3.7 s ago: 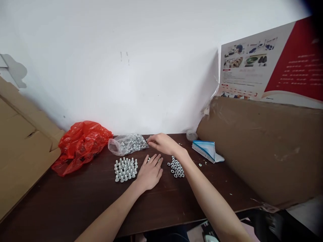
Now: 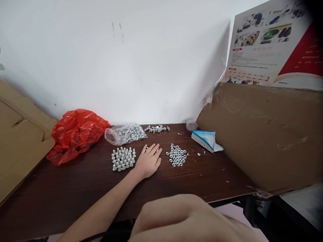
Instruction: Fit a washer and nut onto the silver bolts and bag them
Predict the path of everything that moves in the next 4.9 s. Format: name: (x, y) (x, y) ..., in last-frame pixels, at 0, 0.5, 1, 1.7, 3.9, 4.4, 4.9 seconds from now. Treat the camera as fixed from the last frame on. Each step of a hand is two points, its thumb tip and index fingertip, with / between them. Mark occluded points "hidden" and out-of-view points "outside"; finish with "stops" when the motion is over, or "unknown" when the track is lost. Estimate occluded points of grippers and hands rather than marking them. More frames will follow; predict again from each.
silver bolt: hidden hidden hidden (151, 134) (147, 137) (146, 138) (147, 140)
left hand: (161, 158)/(163, 150) (159, 152)/(159, 148) (159, 157)/(162, 148) (152, 145)/(155, 135) (148, 136)/(147, 134) (149, 139)/(149, 136) (150, 141)/(150, 137)

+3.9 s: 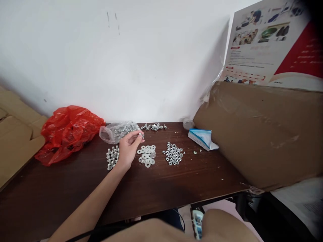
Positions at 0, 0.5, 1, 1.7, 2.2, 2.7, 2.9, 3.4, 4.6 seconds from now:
silver bolt: (142, 136) (141, 137) (142, 138) (143, 140) stops
left hand: (143, 135)/(142, 132) (143, 137)/(144, 134) (145, 140)/(145, 135) (143, 143)/(145, 139) (142, 144)/(144, 143) stops

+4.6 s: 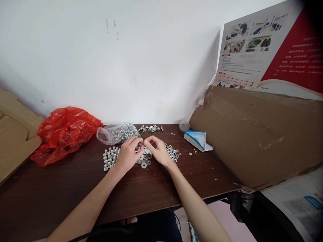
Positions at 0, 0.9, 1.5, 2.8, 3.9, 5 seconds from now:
right hand: (144, 142)/(144, 144) (145, 142)/(146, 143) (143, 144)/(144, 143) (148, 137)/(148, 134) (146, 139)/(146, 138) (145, 143)/(146, 139)

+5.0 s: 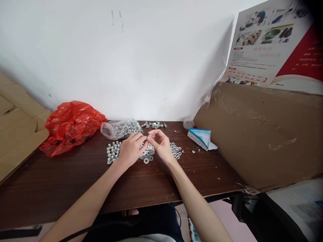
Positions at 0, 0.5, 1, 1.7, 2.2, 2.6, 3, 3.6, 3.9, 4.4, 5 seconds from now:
silver bolt: (146, 140) (145, 141) (144, 141) (150, 141) (151, 145) (146, 139) (144, 139) (144, 140) (144, 140) (145, 140) (150, 136)
flat silver washer: hidden hidden hidden hidden (150, 148) (147, 146) (145, 144) (141, 141) (141, 140) (142, 140) (144, 135)
left hand: (146, 141)/(147, 141) (146, 141)/(147, 141) (144, 141)/(146, 142) (151, 140)/(150, 146) (155, 144)/(153, 150) (149, 142)/(150, 141) (146, 140)/(147, 137) (146, 141)/(149, 138) (146, 142)/(149, 138) (145, 141)/(150, 138) (143, 138)/(147, 135)
right hand: (147, 138)/(149, 135) (146, 137)/(150, 144) (146, 141)/(146, 140) (151, 141)/(153, 140) (159, 141)/(165, 139) (157, 139)/(159, 136) (146, 141)/(145, 140) (147, 140)/(147, 139) (147, 140)/(147, 139) (146, 139)/(146, 138) (153, 135)/(152, 135)

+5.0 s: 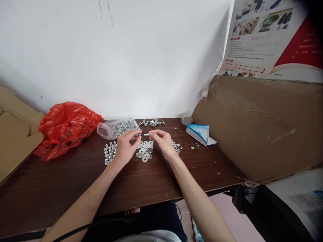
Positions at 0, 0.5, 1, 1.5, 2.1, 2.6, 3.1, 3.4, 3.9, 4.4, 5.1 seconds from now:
silver bolt: (147, 134) (165, 130) (167, 133) (165, 137) (159, 133) (135, 149) (130, 152) (129, 152) (129, 152) hidden hidden
flat silver washer: (141, 134) (143, 142) hidden hidden (136, 147) hidden hidden hidden hidden hidden hidden
left hand: (140, 137)/(144, 134) (141, 143)/(144, 143) (143, 149)/(147, 152) (140, 140)/(143, 141) (127, 135)/(129, 135) (130, 139)/(129, 146) (126, 133)/(126, 141) (127, 135)/(126, 143) (112, 133)/(119, 136) (103, 140)/(109, 138) (116, 137)/(120, 138)
right hand: (150, 134)/(149, 133) (164, 127)/(163, 128) (166, 129)/(164, 129) (164, 134)/(162, 136) (159, 132)/(156, 130) (135, 152)/(131, 149) (134, 154)/(130, 151) (135, 153)/(129, 150) (133, 139)/(129, 137) (125, 134)/(118, 137) (119, 137)/(115, 142)

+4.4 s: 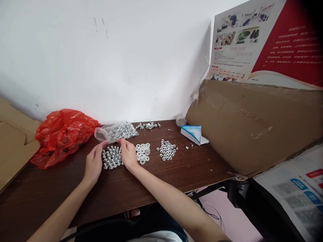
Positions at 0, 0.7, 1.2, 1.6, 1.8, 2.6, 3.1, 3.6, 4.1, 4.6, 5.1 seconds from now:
left hand: (102, 145)/(107, 142) (115, 141)/(118, 142) (111, 139)/(117, 140) (108, 138)/(118, 141) (110, 140)/(116, 140) (118, 168)/(118, 169) (119, 170)/(116, 175) (115, 178)/(116, 175) (113, 173)/(114, 172) (116, 176)/(116, 175) (117, 174)/(119, 174)
right hand: (123, 138)/(116, 141) (117, 141)/(113, 146) (122, 138)/(115, 142) (128, 132)/(123, 136) (129, 144)/(126, 145) (128, 160)/(127, 160) (126, 163)/(125, 162) (125, 164)/(122, 160) (120, 166)/(118, 167) (122, 147)/(115, 149) (122, 140)/(114, 147)

